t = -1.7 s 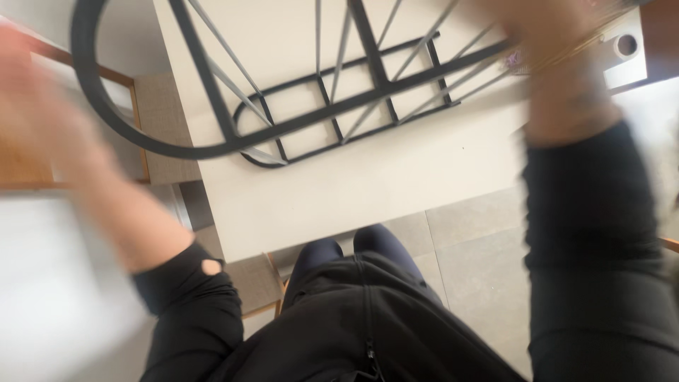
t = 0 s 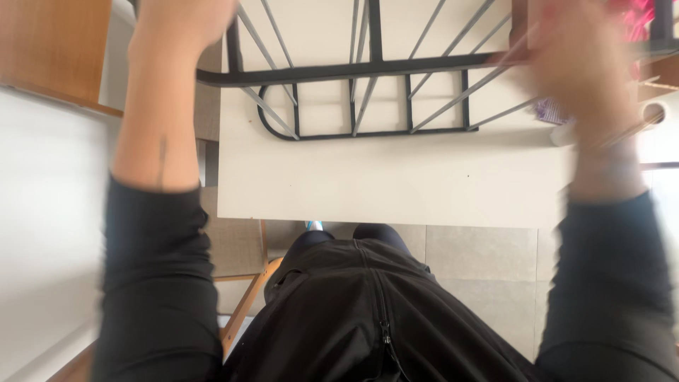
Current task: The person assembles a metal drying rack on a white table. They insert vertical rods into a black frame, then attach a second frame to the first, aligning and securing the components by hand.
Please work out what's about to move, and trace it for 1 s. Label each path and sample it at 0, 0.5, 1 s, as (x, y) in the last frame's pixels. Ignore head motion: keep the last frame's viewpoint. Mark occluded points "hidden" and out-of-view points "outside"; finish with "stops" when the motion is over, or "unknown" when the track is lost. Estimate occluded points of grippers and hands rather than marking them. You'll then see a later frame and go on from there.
black metal rack with gray rods: (366, 64) (384, 60) (400, 57)

